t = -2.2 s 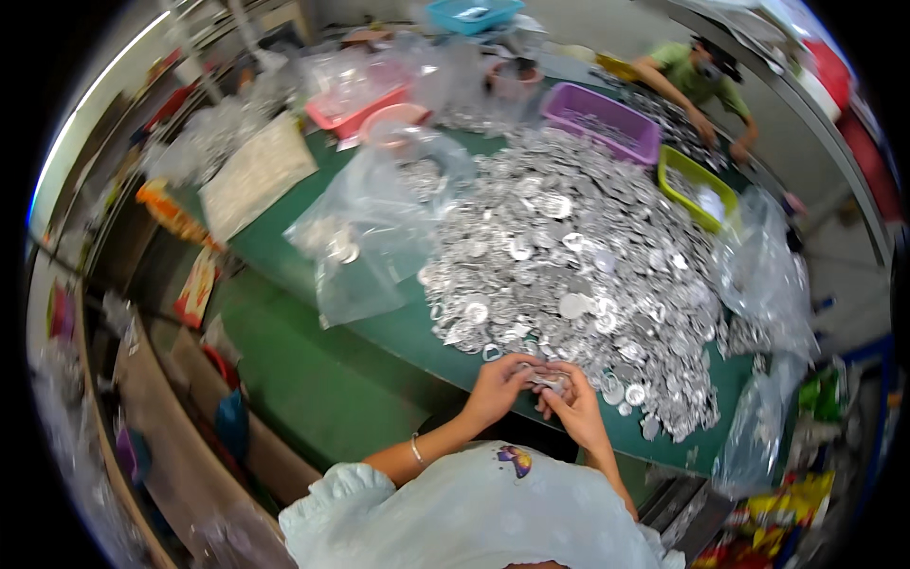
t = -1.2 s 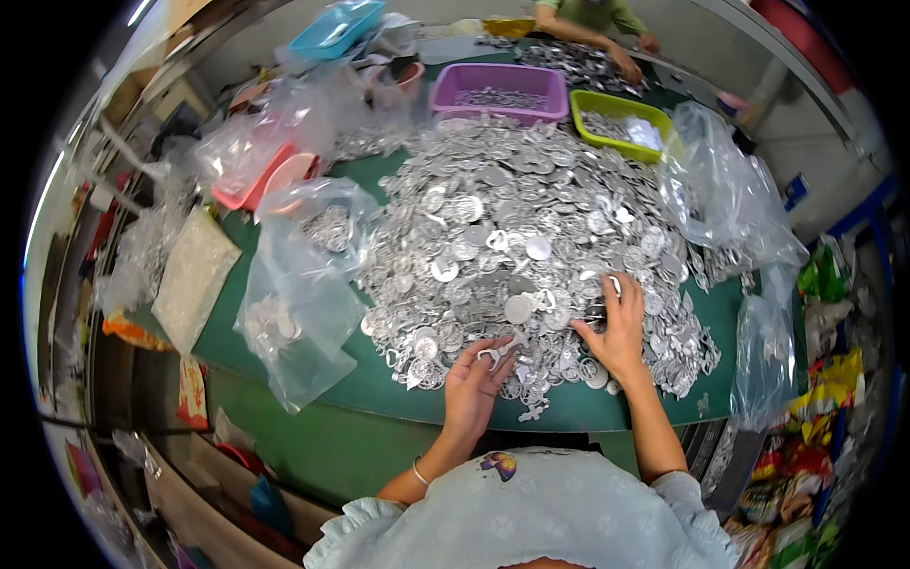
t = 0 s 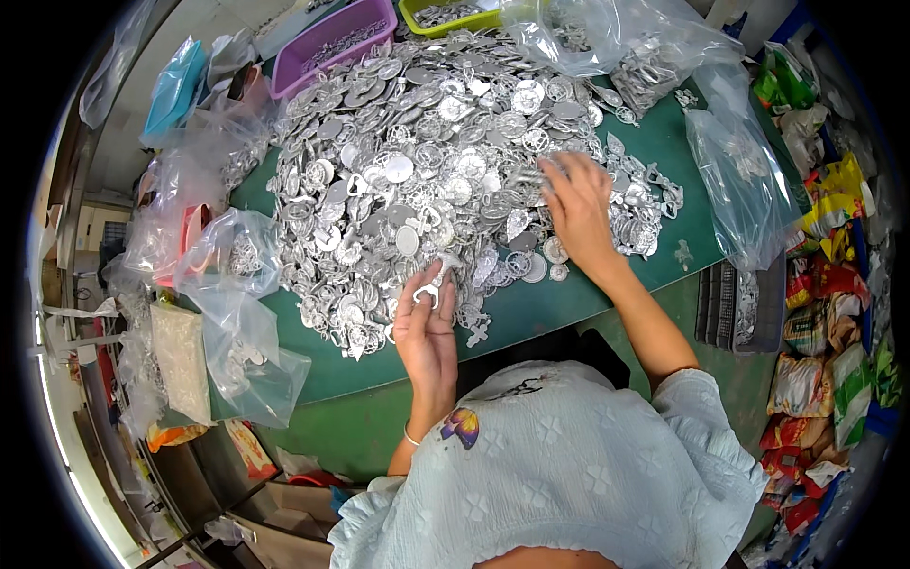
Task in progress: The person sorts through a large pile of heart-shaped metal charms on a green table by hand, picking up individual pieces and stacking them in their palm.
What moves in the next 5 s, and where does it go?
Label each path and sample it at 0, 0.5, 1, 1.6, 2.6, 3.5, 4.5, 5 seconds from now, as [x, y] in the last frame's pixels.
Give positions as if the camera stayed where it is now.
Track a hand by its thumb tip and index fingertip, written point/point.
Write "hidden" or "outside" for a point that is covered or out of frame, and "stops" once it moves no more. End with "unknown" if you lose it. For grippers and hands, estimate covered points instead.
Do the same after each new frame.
key-shaped metal bottle opener: [437, 280] [474, 289] [475, 289] [659, 140] [652, 143] stops
left hand: [424, 295]/[420, 272] [454, 294]/[458, 269] [461, 293]/[467, 270] [465, 299]/[468, 275] [474, 281]/[478, 261] [473, 242]/[457, 209] [492, 312]/[496, 292] [529, 326]/[540, 309]
right hand: [548, 191]/[544, 164] [510, 207]/[504, 186] [507, 282]/[495, 250] [658, 144]/[667, 136] [681, 174]/[685, 176] [651, 147]/[656, 138] [559, 218]/[567, 209] [552, 219]/[563, 203]

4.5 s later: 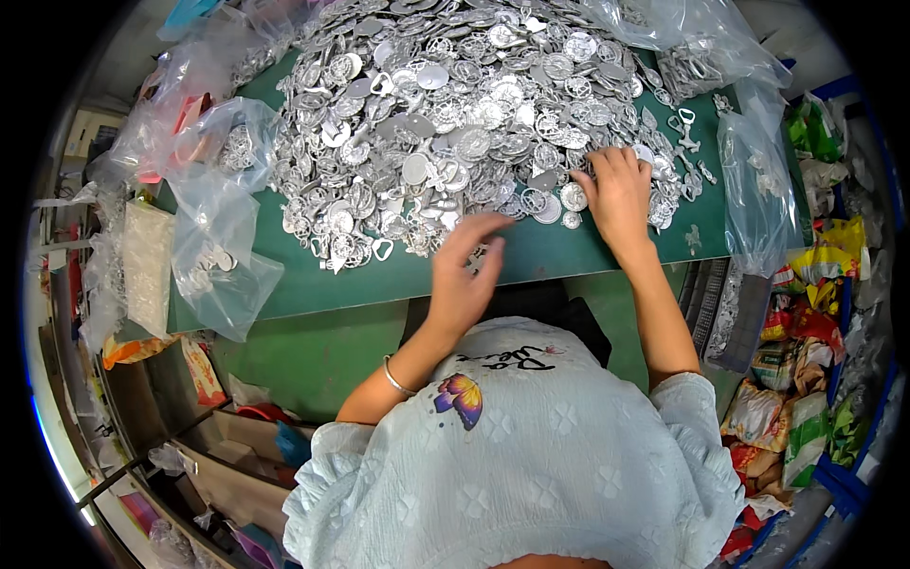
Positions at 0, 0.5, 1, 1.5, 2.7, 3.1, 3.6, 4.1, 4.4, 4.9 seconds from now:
left hand: [497, 243]/[507, 222] [532, 267]/[546, 253] [534, 269]/[548, 256] [516, 244]/[541, 247] [506, 221]/[534, 213] [522, 236]/[539, 226] [516, 240]/[535, 221] [521, 238]/[538, 223] [502, 224]/[515, 209] [503, 234]/[516, 214]
right hand: [581, 170]/[591, 163] [574, 169]/[589, 156] [585, 153]/[594, 156] [550, 167]/[561, 158] [566, 157]/[567, 157] [566, 147]/[567, 132] [509, 149]/[515, 137] [505, 142]/[511, 137] [536, 194]/[543, 190] [538, 169]/[537, 156]

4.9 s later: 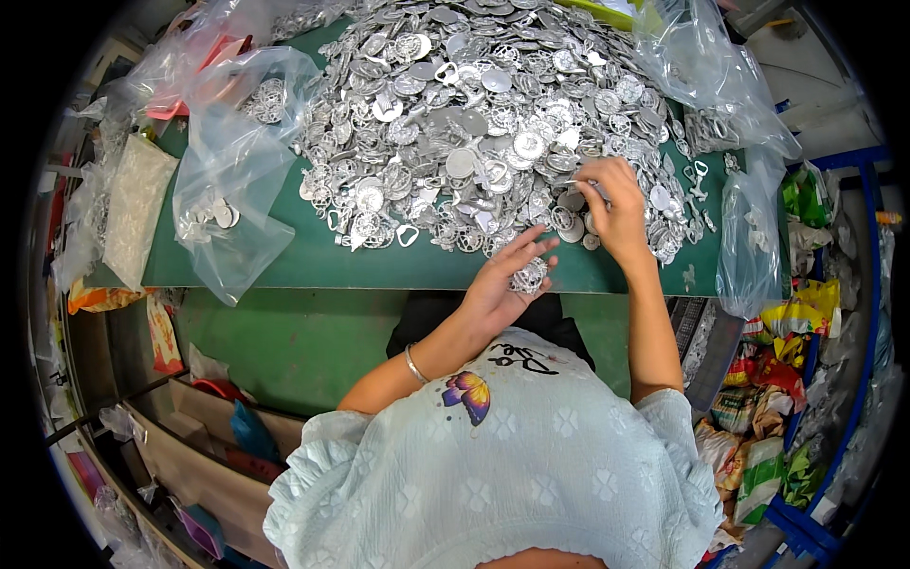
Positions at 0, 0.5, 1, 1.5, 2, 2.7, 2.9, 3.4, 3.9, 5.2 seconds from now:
handful of round openwork metal charms: [528, 275] [529, 277] [532, 275] [534, 277] [533, 284] [519, 268] [509, 273] [506, 284] [502, 279] [497, 290]
left hand: [530, 243]/[540, 227] [532, 241]/[545, 230] [542, 252]/[548, 228] [530, 236]/[557, 230] [546, 253]/[556, 238] [490, 222]/[534, 216] [504, 238]/[521, 228] [515, 255]/[523, 234] [507, 250]/[515, 237] [506, 254]/[516, 247]
right hand: [574, 190]/[576, 178] [561, 179]/[568, 175] [570, 162]/[573, 157] [569, 168]/[571, 161] [543, 160]/[534, 142] [520, 186]/[513, 152] [548, 185]/[542, 168] [529, 194]/[530, 171] [518, 207]/[517, 184] [479, 206]/[481, 153]

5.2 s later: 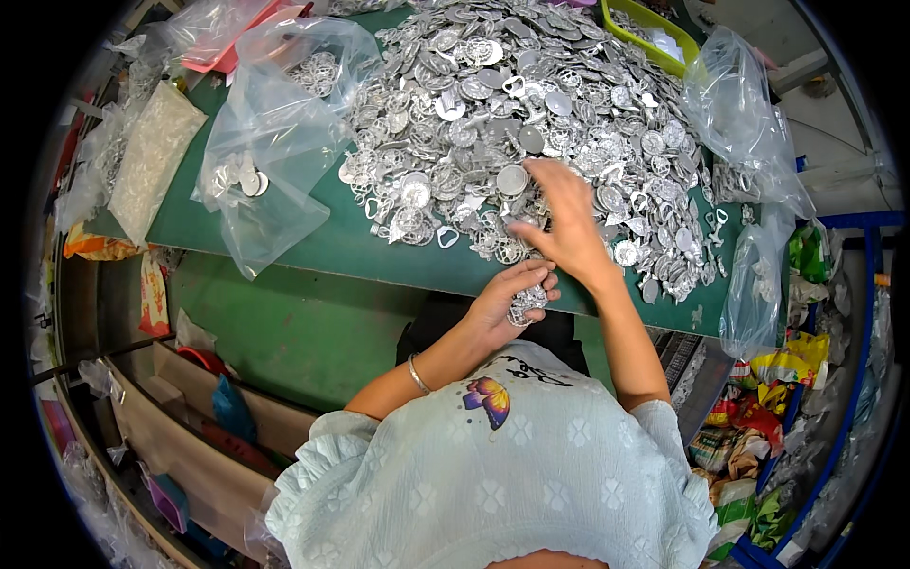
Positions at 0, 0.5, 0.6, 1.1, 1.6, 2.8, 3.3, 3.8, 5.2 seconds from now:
handful of round openwork metal charms: [526, 304] [496, 300] [488, 296] [487, 294] [479, 301] [445, 294] [445, 297] [440, 296] [451, 299]
left hand: [541, 271]/[550, 266] [505, 266]/[512, 257] [495, 264]/[502, 253] [491, 264]/[497, 246] [484, 268]/[491, 254] [443, 263]/[445, 239] [444, 264]/[449, 240] [427, 259]/[450, 245] [427, 263]/[454, 264]
right hand: [522, 221]/[534, 171] [544, 197]/[554, 185] [566, 184]/[574, 177] [515, 192]/[512, 187] [530, 177]/[533, 168] [484, 169]/[484, 166] [489, 231]/[489, 224] [474, 245]/[479, 235] [430, 223]/[423, 201]

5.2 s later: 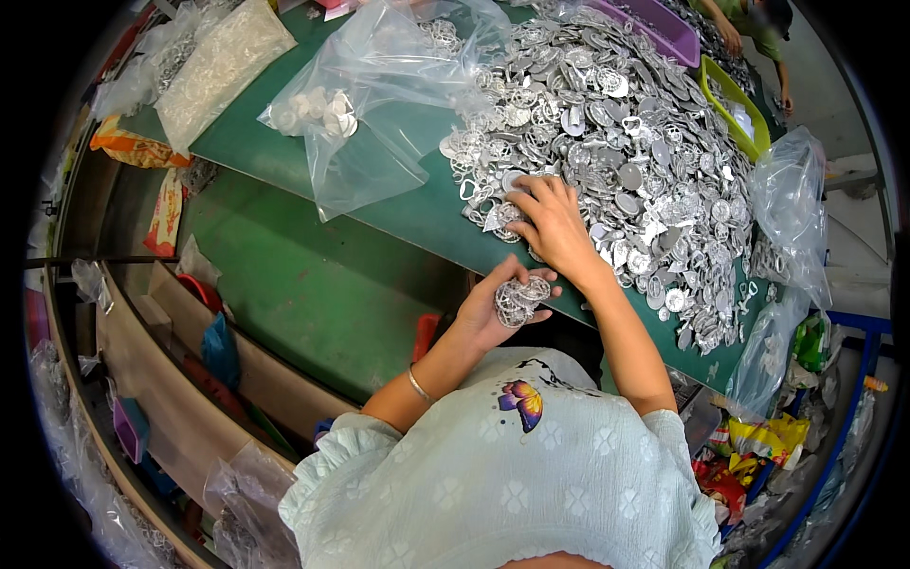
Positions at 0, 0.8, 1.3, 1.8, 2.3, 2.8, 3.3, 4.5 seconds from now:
handful of round openwork metal charms: [520, 300] [508, 305] [502, 306] [496, 292] [484, 298] [498, 284] hidden hidden
left hand: [507, 260]/[532, 268] [497, 284]/[525, 274] [495, 282]/[514, 269] [482, 267]/[499, 240] [467, 275]/[486, 255] [485, 258]/[502, 240] [443, 14]/[445, 11] [547, 168]/[571, 146]
right hand: [517, 222]/[519, 199] [530, 221]/[530, 204] [505, 240]/[517, 218] [521, 238]/[525, 233] [514, 240]/[516, 231] [529, 272]/[533, 245] [574, 264]/[573, 247] [591, 210]/[601, 190]

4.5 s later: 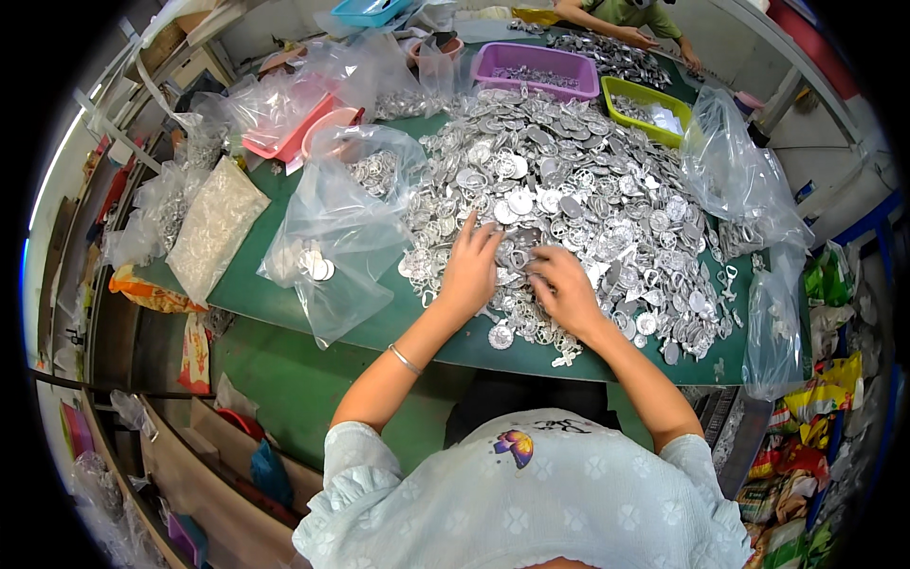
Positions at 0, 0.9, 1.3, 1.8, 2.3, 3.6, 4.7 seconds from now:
left hand: [488, 256]/[499, 230] [483, 283]/[482, 257] [470, 310]/[472, 290] [492, 281]/[493, 257] [444, 276]/[441, 261] [484, 321]/[494, 307] [491, 328]/[502, 313]
right hand: [533, 278]/[534, 258] [508, 298]/[499, 265] [529, 324]/[515, 307] [531, 282]/[537, 261] [568, 266]/[581, 241] [567, 267]/[572, 255] [502, 271]/[502, 259]

